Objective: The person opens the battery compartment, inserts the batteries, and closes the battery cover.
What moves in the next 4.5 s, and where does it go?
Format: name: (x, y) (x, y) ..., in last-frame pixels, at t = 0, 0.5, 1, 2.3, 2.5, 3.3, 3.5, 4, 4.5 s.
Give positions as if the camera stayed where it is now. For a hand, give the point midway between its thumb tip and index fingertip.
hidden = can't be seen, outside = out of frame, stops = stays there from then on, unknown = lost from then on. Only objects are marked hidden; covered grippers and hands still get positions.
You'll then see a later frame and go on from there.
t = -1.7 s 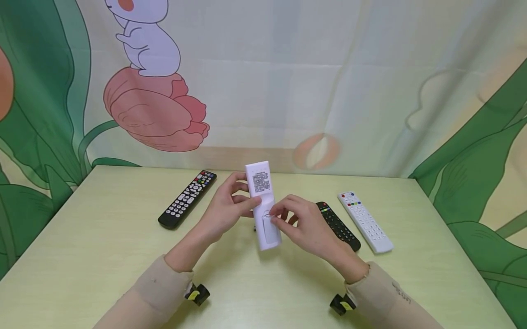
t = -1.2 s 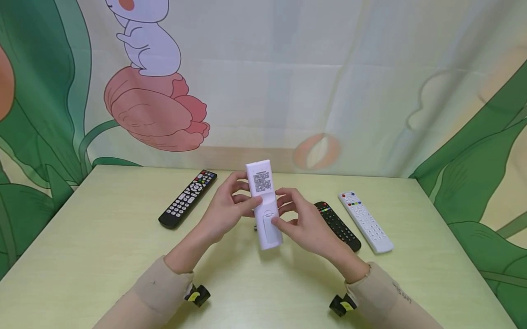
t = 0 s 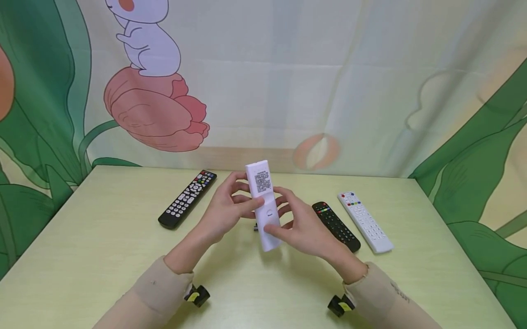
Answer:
white remote with QR code: (263, 206) (267, 205) (267, 202) (255, 197) (250, 197) (231, 206) (227, 209) (218, 213) (214, 218)
left hand: (254, 186) (257, 190) (262, 190) (251, 183) (247, 182) (236, 192) (232, 194) (224, 200) (221, 202)
right hand: (261, 203) (262, 203) (262, 199) (259, 208) (261, 210) (264, 213) stops

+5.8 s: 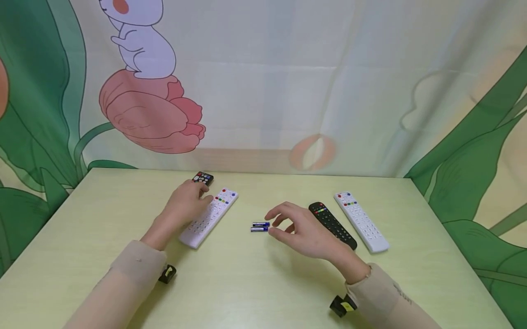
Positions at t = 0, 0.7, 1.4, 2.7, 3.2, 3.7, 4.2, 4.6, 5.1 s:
long black remote with white buttons: (200, 181) (189, 196) (189, 197) (193, 191) (199, 189) (213, 190) (220, 188) (222, 192) (229, 193)
left hand: (210, 190) (195, 191) (193, 193) (196, 184) (204, 181) (213, 182) (219, 181) (222, 179) (227, 180)

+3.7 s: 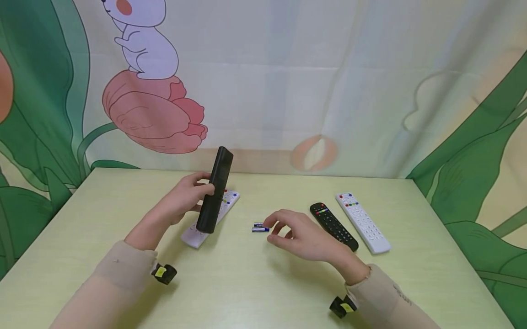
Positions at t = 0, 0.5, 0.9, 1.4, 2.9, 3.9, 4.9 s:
long black remote with white buttons: (215, 190) (222, 188) (224, 192) (231, 193) (250, 195) (253, 194) (256, 195)
black battery cover: hidden hidden (227, 222) (232, 223) (264, 224) (267, 221) (270, 224)
left hand: (215, 182) (220, 181) (224, 179) (229, 181) (243, 182) (244, 180) (247, 181)
right hand: (260, 226) (260, 227) (259, 228) (258, 228) (250, 214) (255, 212) (258, 209)

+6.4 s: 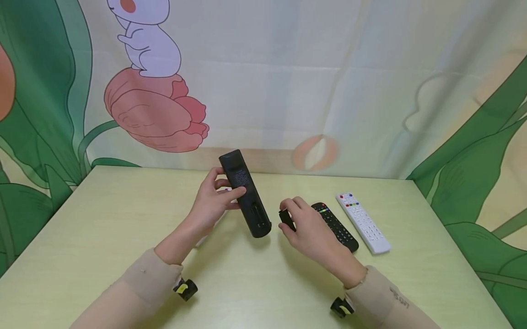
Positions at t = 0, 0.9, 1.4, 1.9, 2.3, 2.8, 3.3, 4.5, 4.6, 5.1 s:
long black remote with white buttons: (245, 194) (241, 193) stops
black battery cover: (287, 219) (292, 232) (292, 233) (295, 244) stops
right hand: (273, 212) (280, 226) (280, 229) (278, 228) (271, 223) (264, 221) (262, 224) (262, 227) (260, 227) (259, 218)

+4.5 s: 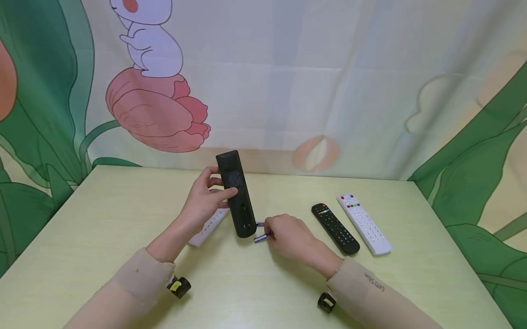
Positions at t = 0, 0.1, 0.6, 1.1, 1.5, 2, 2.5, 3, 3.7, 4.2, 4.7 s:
long black remote with white buttons: (236, 194) (236, 194) (239, 195) (241, 195) (243, 197) (247, 197) (247, 197) (248, 195) (250, 195) (252, 194) (255, 194)
blue and silver battery: (262, 238) (261, 237) (267, 227) (261, 220) (259, 220) (258, 221) (257, 222) (257, 220) (258, 220) (259, 221) (263, 223)
left hand: (229, 178) (229, 178) (232, 179) (234, 180) (237, 181) (240, 180) (241, 180) (241, 179) (243, 180) stops
right hand: (263, 228) (261, 227) (260, 219) (260, 211) (257, 212) (255, 212) (252, 211) (251, 209) (253, 206) (254, 198) (257, 198)

